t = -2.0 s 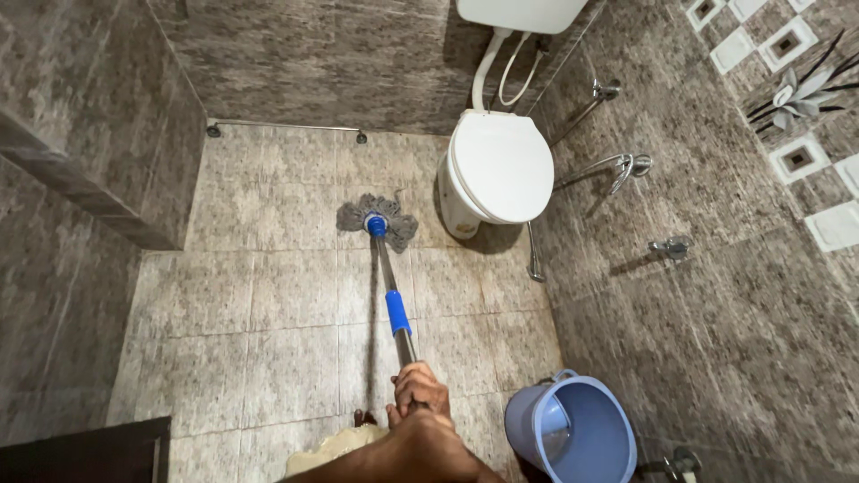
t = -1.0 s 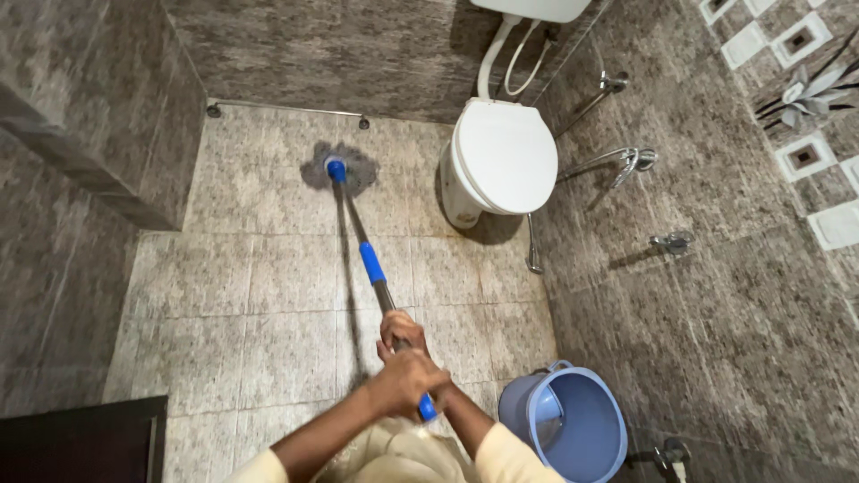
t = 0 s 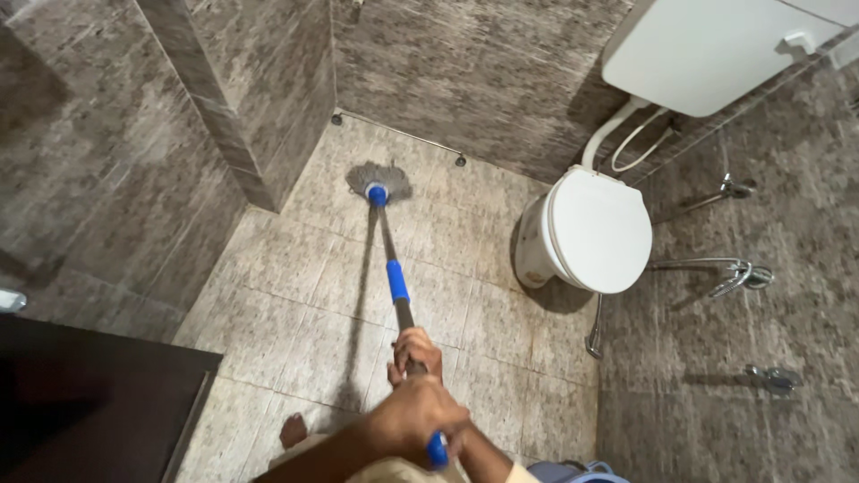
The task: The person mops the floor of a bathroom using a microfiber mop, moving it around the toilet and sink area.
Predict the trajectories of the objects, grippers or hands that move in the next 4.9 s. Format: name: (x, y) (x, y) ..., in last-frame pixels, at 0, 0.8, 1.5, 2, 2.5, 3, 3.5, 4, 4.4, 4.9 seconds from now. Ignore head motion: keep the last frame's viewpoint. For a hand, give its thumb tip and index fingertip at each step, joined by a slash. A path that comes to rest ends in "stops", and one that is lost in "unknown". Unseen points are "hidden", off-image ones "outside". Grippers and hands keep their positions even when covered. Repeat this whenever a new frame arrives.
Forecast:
grey microfiber mop with blue and steel handle: (396, 279) (333, 261) (316, 228) (328, 246) (317, 251) (331, 221) (326, 277) (330, 261) (329, 259) (291, 288)
left hand: (456, 444)/(445, 437) (387, 411)/(377, 408) (360, 349)/(354, 343) (381, 373)/(374, 371) (366, 396)/(348, 383) (368, 338)/(357, 333) (374, 426)/(360, 413) (395, 424)/(379, 411) (390, 418)/(377, 401) outside/(346, 473)
right hand: (386, 365)/(403, 369) (328, 350)/(342, 351) (318, 308)/(326, 308) (327, 328)/(339, 328) (317, 333)/(329, 329) (328, 296)/(334, 292) (305, 379)/(327, 384) (332, 348)/(340, 354) (339, 334)/(348, 348) (289, 387)/(302, 400)

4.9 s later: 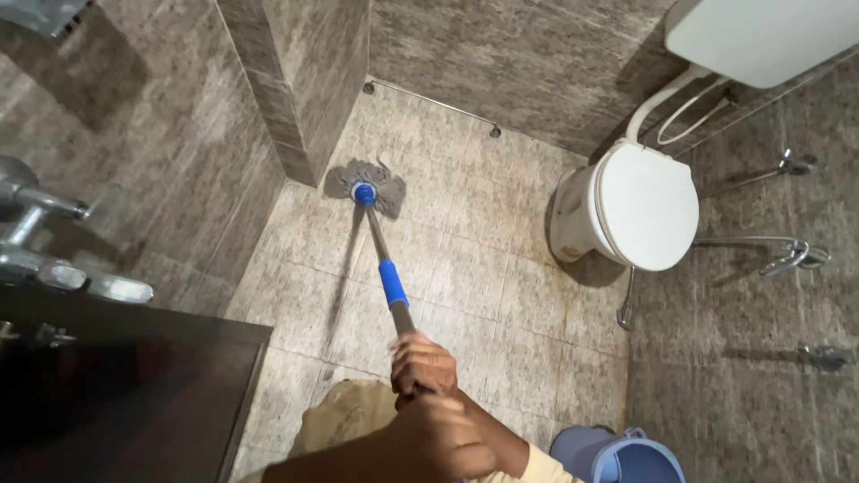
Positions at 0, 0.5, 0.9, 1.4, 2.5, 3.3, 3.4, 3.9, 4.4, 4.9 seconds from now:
grey microfiber mop with blue and steel handle: (389, 275) (368, 249) (360, 279) (363, 270) (381, 257) (392, 270) (395, 257) (386, 280) (389, 245) (380, 231)
left hand: (483, 466)/(463, 451) (419, 398)/(405, 395) (414, 475)/(398, 467) (401, 467)/(391, 450) (415, 417)/(410, 403) (436, 478)/(426, 452) (436, 437)/(427, 415) outside/(417, 467) (399, 400)/(392, 391) (378, 377)/(372, 366)
right hand: (395, 370)/(406, 382) (363, 337)/(371, 335) (345, 378)/(354, 381) (358, 357)/(354, 358) (377, 316)/(375, 322) (385, 338)/(388, 349) (393, 321)/(392, 326) (380, 353)/(380, 359) (374, 320)/(373, 316) (352, 308)/(363, 303)

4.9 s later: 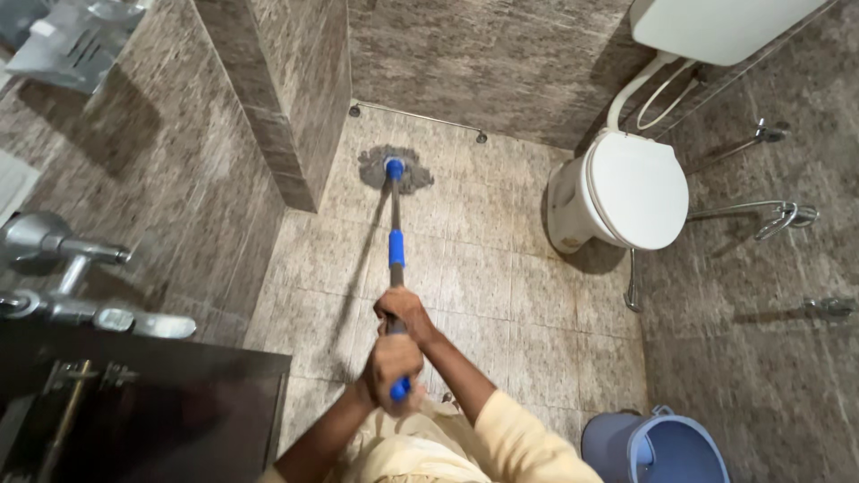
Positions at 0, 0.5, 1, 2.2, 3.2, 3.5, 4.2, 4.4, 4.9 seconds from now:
grey microfiber mop with blue and steel handle: (396, 247) (399, 282) (403, 220) (397, 283) (413, 285) (425, 335) (423, 429) (410, 476) (388, 453)
left hand: (417, 387)/(409, 377) (429, 434)/(420, 429) (430, 344)/(426, 339) (431, 428)/(421, 425) (450, 457)/(436, 449) outside outside outside outside
right hand: (377, 326)/(387, 319) (385, 362)/(390, 366) (402, 269)/(399, 281) (383, 366)/(395, 370) (406, 371)/(410, 365) (423, 421)/(425, 416) outside outside outside

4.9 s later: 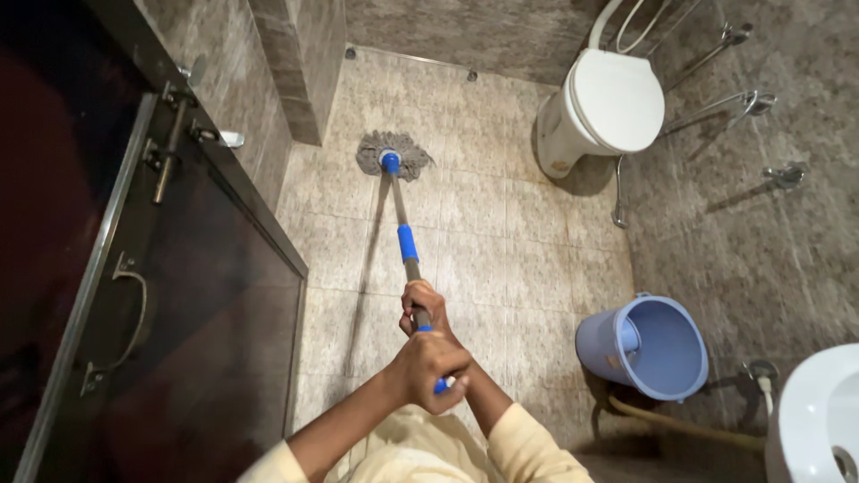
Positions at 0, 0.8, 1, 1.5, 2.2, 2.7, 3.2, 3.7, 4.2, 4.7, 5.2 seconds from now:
grey microfiber mop with blue and steel handle: (407, 243) (388, 243) (378, 265) (368, 237) (361, 229) (369, 248) (371, 242) (379, 228) (383, 266) (382, 229) (384, 227)
left hand: (462, 383)/(453, 381) (454, 383)/(444, 380) (478, 437)/(457, 423) (426, 369)/(414, 364) (413, 364)/(400, 347) (419, 370)/(407, 361) (413, 369)/(416, 342) (421, 355)/(417, 333) (431, 416)/(423, 403) (426, 365)/(420, 365) (429, 348)/(415, 354)
right hand: (406, 321)/(413, 313) (397, 318)/(400, 312) (392, 349)/(400, 343) (372, 313)/(377, 309) (366, 288)/(373, 298) (366, 324)/(377, 318) (370, 303)/(377, 309) (379, 297)/(385, 291) (390, 359)/(393, 362) (392, 333)/(387, 327) (390, 320)/(391, 322)

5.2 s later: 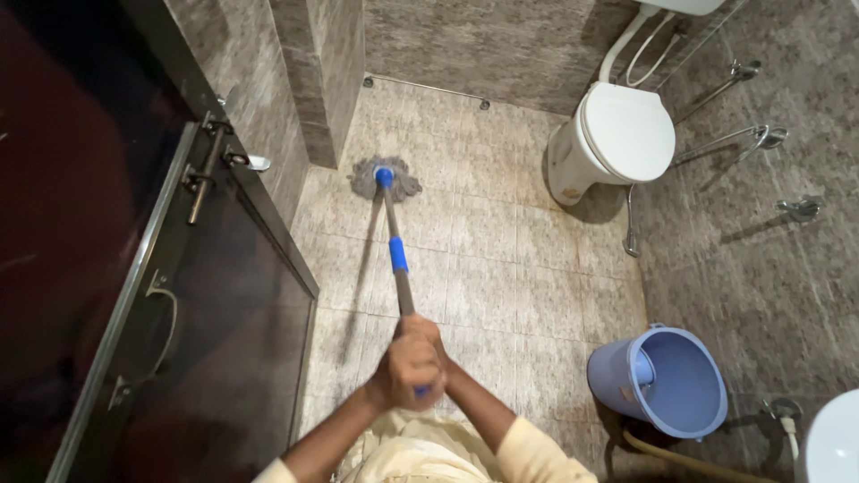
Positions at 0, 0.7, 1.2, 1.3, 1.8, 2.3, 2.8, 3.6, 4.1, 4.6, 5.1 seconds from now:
grey microfiber mop with blue and steel handle: (397, 254) (401, 267) (401, 266) (404, 274) (398, 253) (418, 292) (429, 262) (453, 246) (474, 264) (482, 283) (470, 249)
left hand: (440, 376)/(425, 382) (453, 406)/(431, 404) (440, 400)/(419, 401) (451, 424)/(427, 421) (416, 371)/(403, 378) (476, 467)/(448, 459) (455, 396)/(440, 405) (479, 364)/(466, 371) (509, 404)/(489, 406) (530, 451)/(506, 444) (483, 366)/(475, 368)
right hand: (400, 346)/(400, 349) (400, 377)/(398, 375) (390, 363)/(396, 364) (396, 381)/(403, 381) (387, 341)/(380, 348) (398, 385)/(411, 395) (405, 363)/(418, 363) (426, 342)/(432, 344) (451, 358)/(460, 359) (453, 381)/(462, 392) (444, 338)/(449, 339)

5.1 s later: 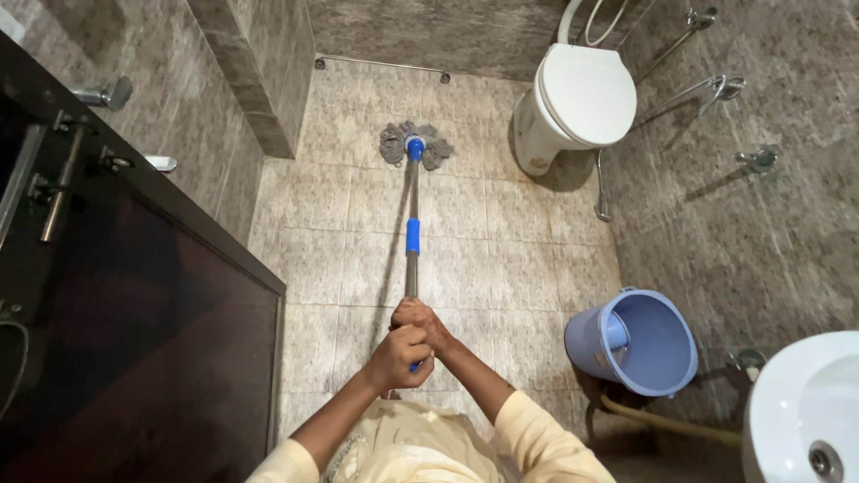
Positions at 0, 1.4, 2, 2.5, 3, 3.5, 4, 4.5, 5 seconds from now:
grey microfiber mop with blue and steel handle: (412, 236) (416, 313) (428, 309) (451, 273) (452, 337) (499, 279) (508, 292) (499, 323) (491, 338)
left hand: (431, 357)/(422, 360) outside outside (438, 405)/(424, 407) outside (488, 415)/(470, 414) (493, 438)/(477, 434) outside outside
right hand: (394, 330)/(400, 330) (373, 406)/(388, 417) (379, 407)/(384, 404) (406, 362)/(414, 358) (383, 438)/(398, 446) (446, 353)/(454, 354) (449, 366)/(461, 372) (436, 401)/(446, 403) (436, 414)/(443, 418)

